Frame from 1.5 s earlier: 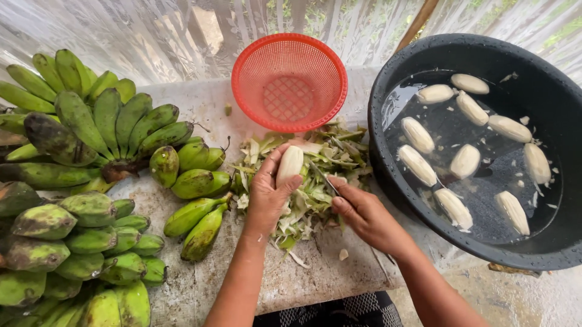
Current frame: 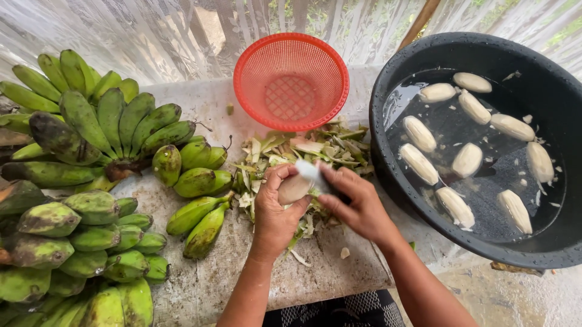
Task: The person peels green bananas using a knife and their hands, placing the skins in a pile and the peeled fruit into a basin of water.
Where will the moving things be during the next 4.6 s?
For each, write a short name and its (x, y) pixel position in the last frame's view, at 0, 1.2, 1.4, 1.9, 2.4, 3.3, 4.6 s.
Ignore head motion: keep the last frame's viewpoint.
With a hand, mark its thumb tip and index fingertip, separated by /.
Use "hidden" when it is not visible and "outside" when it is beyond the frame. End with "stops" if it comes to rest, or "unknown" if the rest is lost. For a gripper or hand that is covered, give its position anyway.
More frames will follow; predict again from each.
kitchen knife: (323, 182) (479, 115) (485, 128) (332, 188) (331, 216) (272, 256) (330, 233)
peeled white banana: (295, 188) (428, 134) (439, 143) stops
small cluster of green bananas: (191, 168) (191, 168) (191, 168) (188, 167) (206, 194) (194, 196) (194, 196)
large stalk of green bananas: (71, 238) (71, 238) (71, 238) (71, 238) (71, 238) (60, 202) (77, 238)
left hand: (314, 195)/(300, 169) (261, 185)/(261, 175) (238, 219)/(209, 191) (220, 185)/(179, 150) (196, 175)/(189, 139) (172, 138)/(181, 119) (86, 257)/(31, 224)
right hand: (321, 196)/(321, 160) (428, 140)/(441, 122) (454, 130)/(470, 104) (325, 213)/(328, 183) (321, 230)/(317, 205) (269, 278)/(260, 238) (326, 251)/(323, 224)

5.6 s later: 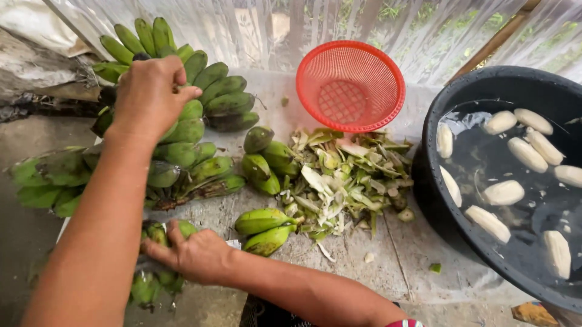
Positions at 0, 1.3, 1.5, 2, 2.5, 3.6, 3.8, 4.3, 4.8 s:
kitchen knife: hidden (294, 195) (290, 188) (324, 185) (398, 211) (403, 215) (390, 227) (354, 195) (351, 188)
single green banana: (261, 221) (261, 221) (261, 221) (321, 193) (385, 177) (394, 180) (380, 173) (378, 159) (382, 163)
green banana with dark spots: (267, 241) (267, 241) (267, 241) (319, 222) (351, 187) (256, 147) stops
large stalk of green bananas: (141, 159) (139, 182) stops
fan-shaped hand of green bananas: (156, 263) (228, 222) (226, 218) stops
left hand: (201, 93)/(180, 84) (237, 177)/(244, 142) (243, 173)/(249, 137) (282, 221)/(278, 183) (335, 207)/(307, 166) (370, 202)/(363, 185) (361, 193)/(353, 176) (347, 186)/(342, 158) (345, 186)/(342, 162)
right hand: (177, 256)/(146, 242) (296, 223)/(296, 187) (295, 221)/(304, 198) (323, 215)/(327, 182) (368, 206)/(387, 181) (359, 225)/(387, 200) (365, 231)/(380, 198) (358, 212)/(366, 170) (355, 206)/(357, 179)

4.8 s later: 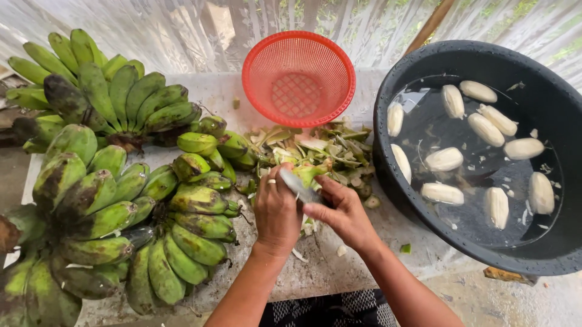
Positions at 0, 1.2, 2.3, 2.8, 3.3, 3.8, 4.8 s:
kitchen knife: (303, 190) (322, 196) (303, 201) (329, 191) (345, 197) (311, 201) (304, 186)
single green banana: (303, 177) (270, 173) (284, 180) (289, 181) (290, 174) stops
left hand: (296, 190)/(287, 167) (262, 174)/(266, 160) (275, 185)/(286, 176) (292, 193)/(291, 174) (271, 172)/(286, 156) (268, 160)/(288, 148) (272, 167)/(277, 153)
right hand: (308, 209)/(309, 179) (331, 187)/(304, 170) (300, 218)/(311, 168) (333, 178)/(313, 167) (343, 180)/(324, 156) (311, 219)/(310, 168) (305, 203)/(306, 173)

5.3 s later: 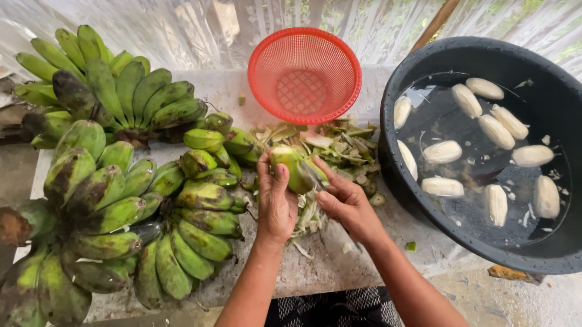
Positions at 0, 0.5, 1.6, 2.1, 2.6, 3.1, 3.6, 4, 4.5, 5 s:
kitchen knife: (318, 182) (315, 191) (322, 200) (325, 189) (334, 175) (301, 202) (298, 192) (320, 199) (317, 190) (304, 185)
single green banana: (291, 169) (289, 172) (287, 175) (284, 175) (269, 173) (280, 171) (277, 173) (286, 181) (287, 177) (288, 177)
left hand: (278, 170)/(279, 153) (287, 178)/(281, 156) (293, 184)/(286, 159) (270, 179)/(270, 154) (242, 170)/(265, 153) (261, 166)/(279, 154) (265, 170)/(273, 152) (276, 178)/(284, 156) (289, 187)/(279, 155) (301, 192)/(285, 159)
right hand: (319, 196)/(316, 160) (313, 195)/(304, 164) (318, 186)/(305, 171) (326, 170)/(307, 163) (331, 161)/(344, 130) (299, 221)/(299, 168) (303, 209)/(301, 175) (316, 186)/(315, 196) (314, 192)/(311, 163) (308, 200)/(301, 171)

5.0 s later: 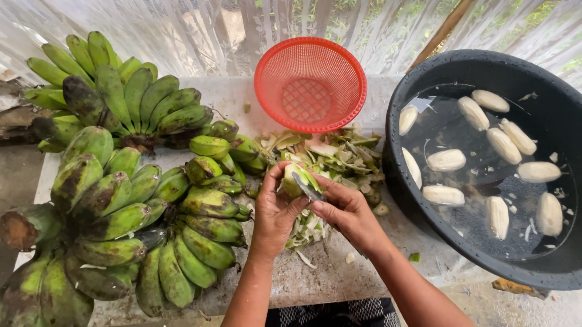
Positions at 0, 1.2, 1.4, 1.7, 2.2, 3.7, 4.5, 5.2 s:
kitchen knife: (311, 191) (307, 208) (308, 205) (315, 201) (334, 201) (330, 205) (325, 194) (320, 192)
single green banana: (296, 182) (287, 174) (289, 174) (291, 180) (305, 187) (296, 184) stops
left hand: (309, 198)/(293, 164) (269, 174)/(282, 157) (272, 174)/(284, 160) (277, 179)/(284, 162) (294, 190)/(294, 165) (307, 201)/(294, 166) (300, 202)/(282, 167) (308, 205)/(290, 169)
right hand: (315, 205)/(309, 176) (305, 224)/(305, 169) (310, 222)/(306, 174) (315, 217)/(308, 182) (336, 193)/(321, 176) (327, 190)/(310, 178) (322, 178)/(307, 167) (317, 177)/(303, 167)

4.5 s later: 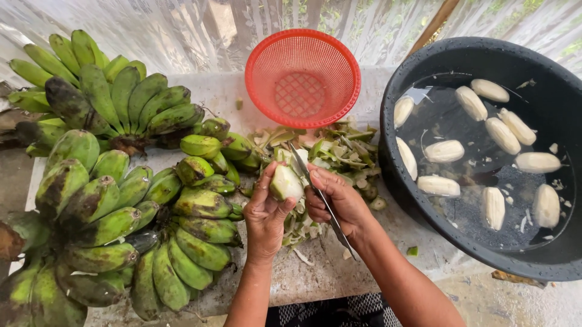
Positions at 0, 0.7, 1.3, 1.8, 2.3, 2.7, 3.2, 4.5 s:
kitchen knife: (318, 191) (314, 189) (328, 170) (322, 176) (310, 198) (323, 199) (314, 194) (324, 205)
single green banana: (286, 183) (288, 183) (298, 199) (283, 168) (289, 170) (284, 173) (284, 169) (289, 169)
left hand: (293, 201)/(273, 165) (300, 203)/(281, 168) (306, 216)/(286, 179) (272, 167)/(281, 149) (277, 172)/(286, 156) (276, 177)/(275, 154) (287, 182)/(270, 152) (277, 168)/(282, 151)
right hand: (315, 175)/(300, 165) (310, 174)/(295, 164) (323, 146)/(317, 149) (323, 192)/(338, 144) (312, 213)/(306, 175) (324, 191)/(305, 170) (309, 190)/(304, 164) (323, 193)/(309, 170)

